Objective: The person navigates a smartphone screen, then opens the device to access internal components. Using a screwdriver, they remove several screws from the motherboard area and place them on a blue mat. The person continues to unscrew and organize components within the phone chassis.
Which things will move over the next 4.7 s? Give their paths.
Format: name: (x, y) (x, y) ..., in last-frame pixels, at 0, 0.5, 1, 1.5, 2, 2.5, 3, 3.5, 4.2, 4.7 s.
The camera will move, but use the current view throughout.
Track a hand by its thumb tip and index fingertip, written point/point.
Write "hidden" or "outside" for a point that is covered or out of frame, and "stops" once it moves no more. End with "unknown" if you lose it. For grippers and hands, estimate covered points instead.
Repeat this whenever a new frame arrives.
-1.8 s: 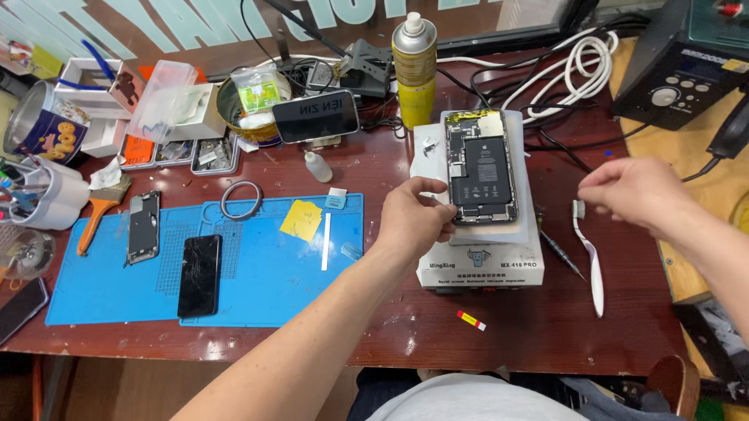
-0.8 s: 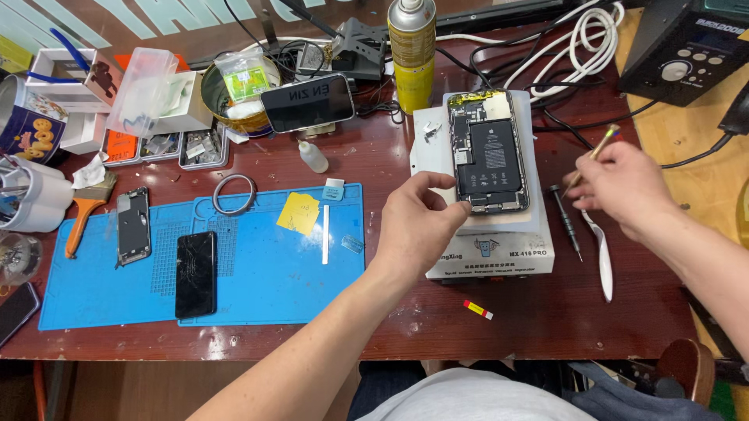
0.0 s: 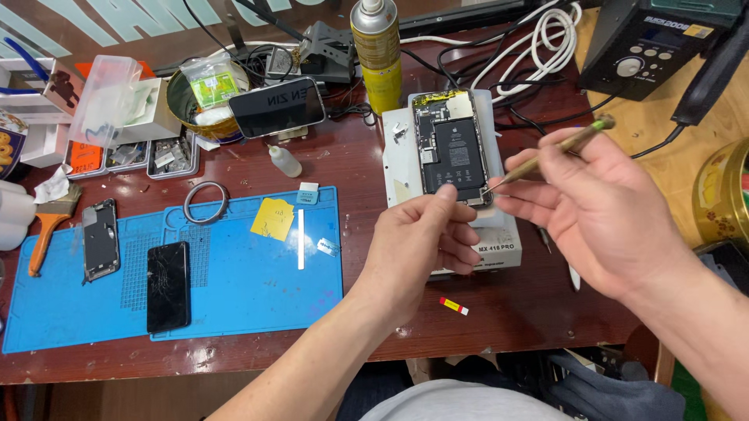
brass screwdriver: (554, 152) (539, 198) (491, 211) (535, 163) (509, 154) (512, 155) (511, 155) (550, 146) (488, 162) (476, 170)
left hand: (462, 196)/(470, 219) (469, 218)/(470, 236) (419, 225)/(422, 235) (421, 219)/(411, 221) (460, 209)/(418, 170) stops
right hand: (551, 149)/(541, 149) (540, 194)/(531, 192) (492, 202)/(488, 197) (515, 158)/(531, 146) (500, 156)/(539, 101) (499, 160)/(534, 108) (498, 160)/(534, 106) (542, 141)/(590, 96) (474, 165)/(504, 113) (459, 177)/(481, 133)

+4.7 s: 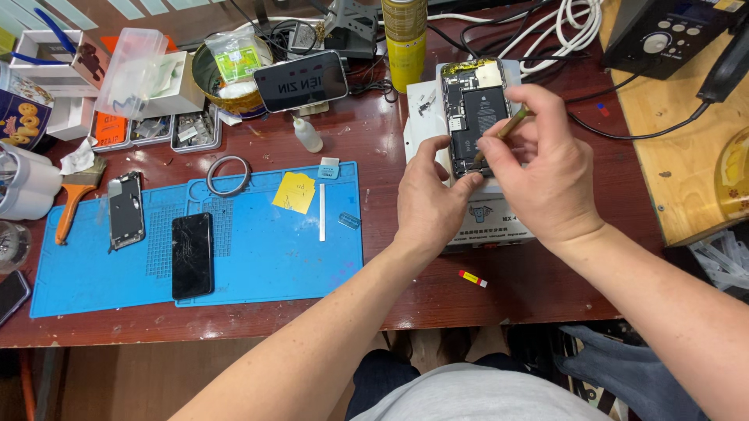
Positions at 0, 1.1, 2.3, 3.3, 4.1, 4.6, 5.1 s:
brass screwdriver: (504, 132) hidden (520, 118) (587, 142) (578, 127) (585, 142) (588, 111)
left hand: (479, 179)/(445, 141) (465, 177)/(451, 161) (467, 180)/(441, 145) (463, 223)/(475, 164) (490, 221)/(497, 166) (527, 194)/(526, 210) (513, 161)/(530, 174)
right hand: (486, 140)/(512, 94) (460, 147)/(476, 135) (504, 112)/(505, 71) (563, 148)/(556, 135) (576, 114)/(568, 113) (599, 124)/(592, 121) (587, 111)/(579, 84)

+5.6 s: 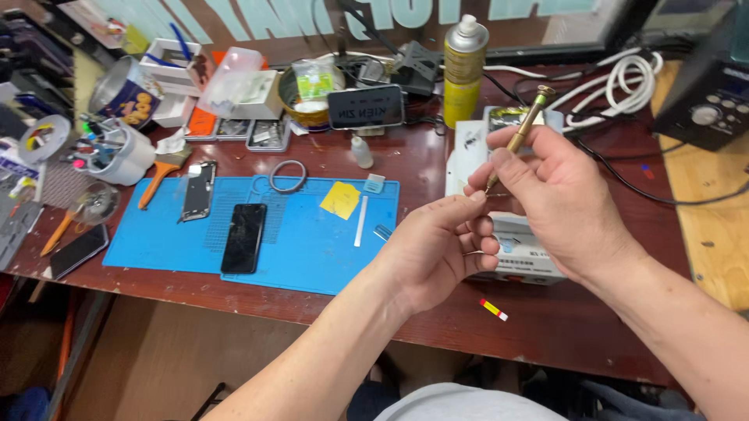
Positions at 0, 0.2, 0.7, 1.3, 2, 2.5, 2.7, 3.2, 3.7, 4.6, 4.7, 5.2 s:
brass screwdriver: (516, 140) (414, 139) (108, 169) (1, 182) (30, 155) (45, 140) (26, 133) (90, 136) (181, 141) (401, 218) stops
silver screwdriver: hidden hidden hidden hidden (80, 153) (15, 139) (15, 136) (102, 147) (213, 168) (550, 156) (556, 149) (607, 121)
left hand: (475, 194)/(484, 207) (391, 182)/(407, 180) (124, 182)/(165, 183) (22, 175)/(47, 165) (81, 161)/(71, 146) outside/(3, 132) outside/(7, 125) (90, 130)/(112, 128) (231, 148)/(228, 166) (413, 227)/(408, 222) (420, 229)/(413, 226) (450, 171)/(439, 181)
right hand: (504, 151)/(491, 142) (417, 130)/(410, 144) (138, 172)/(147, 174) (43, 192)/(59, 192) (60, 168)/(72, 171) (70, 148)/(83, 139) (52, 137)/(70, 125) (95, 156)/(112, 157) (200, 178)/(214, 175) (540, 153)/(548, 153) (544, 147)/(552, 147) (599, 121)/(600, 119)

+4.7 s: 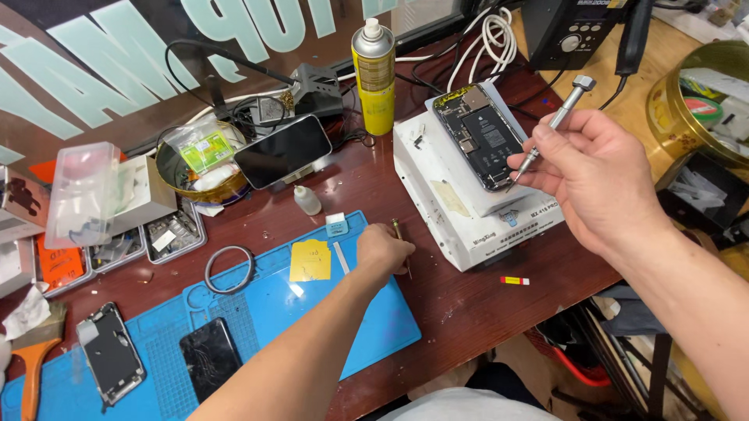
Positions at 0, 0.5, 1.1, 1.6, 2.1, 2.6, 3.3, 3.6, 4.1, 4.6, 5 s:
silver screwdriver: (554, 125) (563, 86) (563, 77) (561, 73) (557, 81) (556, 81) (476, 107) (476, 107) (475, 106) (473, 100) (539, 70)
small light blue packet: (336, 225) (336, 225) (336, 225) (336, 225) (329, 222) (323, 219) (265, 282) stops
thin metal strip: (342, 258) (342, 258) (342, 258) (342, 258) (342, 258) (342, 258) (308, 302) (291, 324) stops
dark teal pry card: (368, 268) (368, 268) (368, 268) (368, 268) (368, 268) (368, 268) (368, 268) (368, 268) (349, 279) (320, 296) (289, 314)
yellow paper notes: (310, 260) (310, 260) (310, 260) (310, 260) (310, 260) (310, 260) (280, 276) (285, 280) stops
left hand: (409, 249)/(400, 249) (415, 182)/(404, 195) (414, 189)/(410, 196) (331, 263)/(334, 264) (365, 201)/(354, 206) (327, 229)/(301, 225) (317, 272)/(307, 266) (322, 280)/(320, 270) (345, 285)/(333, 282) (289, 288)/(274, 278) (376, 213)/(365, 207)
right hand: (544, 128)/(544, 125) (559, 88)/(554, 86) (560, 81)/(556, 79) (554, 79)/(547, 74) (552, 87)/(546, 82) (551, 86)/(544, 83) (470, 121)/(462, 114) (468, 118)/(460, 111) (468, 117)/(461, 112) (467, 110)/(462, 106) (523, 81)/(549, 25)

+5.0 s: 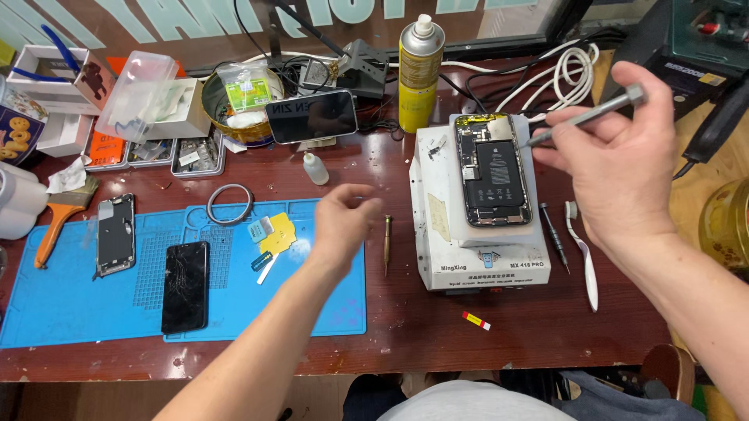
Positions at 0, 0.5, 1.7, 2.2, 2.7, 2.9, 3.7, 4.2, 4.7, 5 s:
silver screwdriver: (582, 118) (560, 171) (555, 173) (518, 172) (513, 170) (513, 183) (516, 185) (522, 183) (546, 164) (539, 157)
left hand: (380, 203)/(374, 194) (496, 225)/(487, 192) (494, 225)/(485, 196) (496, 225)/(483, 199) (496, 224)/(484, 198) (497, 225)/(484, 198) (491, 218)/(487, 199) (493, 216)/(488, 200) (475, 206)/(471, 200) (338, 224)/(336, 216)
right hand: (558, 123)/(612, 73) (538, 176)/(583, 126) (539, 181)/(573, 134) (508, 183)/(517, 168) (513, 181)/(515, 164) (516, 181)/(511, 163) (516, 182)/(496, 163) (524, 182)/(497, 167) (537, 164)/(528, 131) (527, 156)/(522, 127)

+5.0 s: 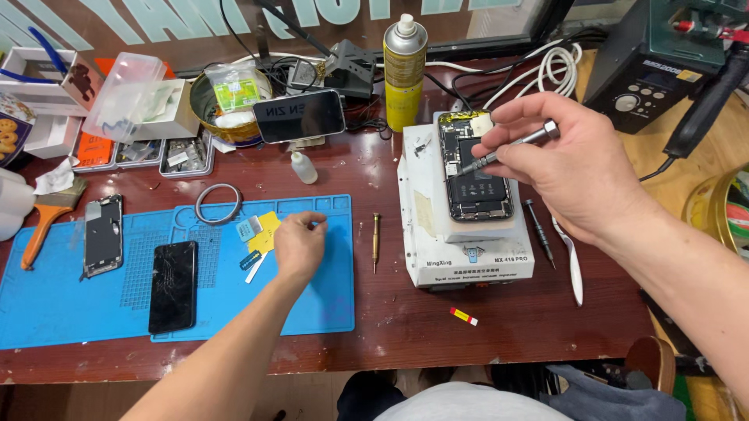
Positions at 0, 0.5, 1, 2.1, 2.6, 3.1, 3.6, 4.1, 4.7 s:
silver screwdriver: (509, 149) (494, 151) (532, 138) (512, 175) (514, 176) (507, 176) (456, 181) (457, 180) (475, 181)
left hand: (325, 223)/(322, 215) (320, 231)/(320, 221) (317, 231)/(311, 217) (450, 212)/(448, 183) (451, 213)/(449, 184) (448, 212)/(449, 186) (452, 211)/(451, 192) (453, 210)/(451, 195) (450, 212)/(448, 198)
right hand: (498, 148)/(492, 120) (487, 147)/(483, 120) (522, 131)/(524, 102) (501, 177)/(495, 151) (500, 175)/(495, 151) (492, 174)/(489, 152) (464, 187)/(461, 167) (466, 177)/(452, 172) (470, 176)/(455, 159)

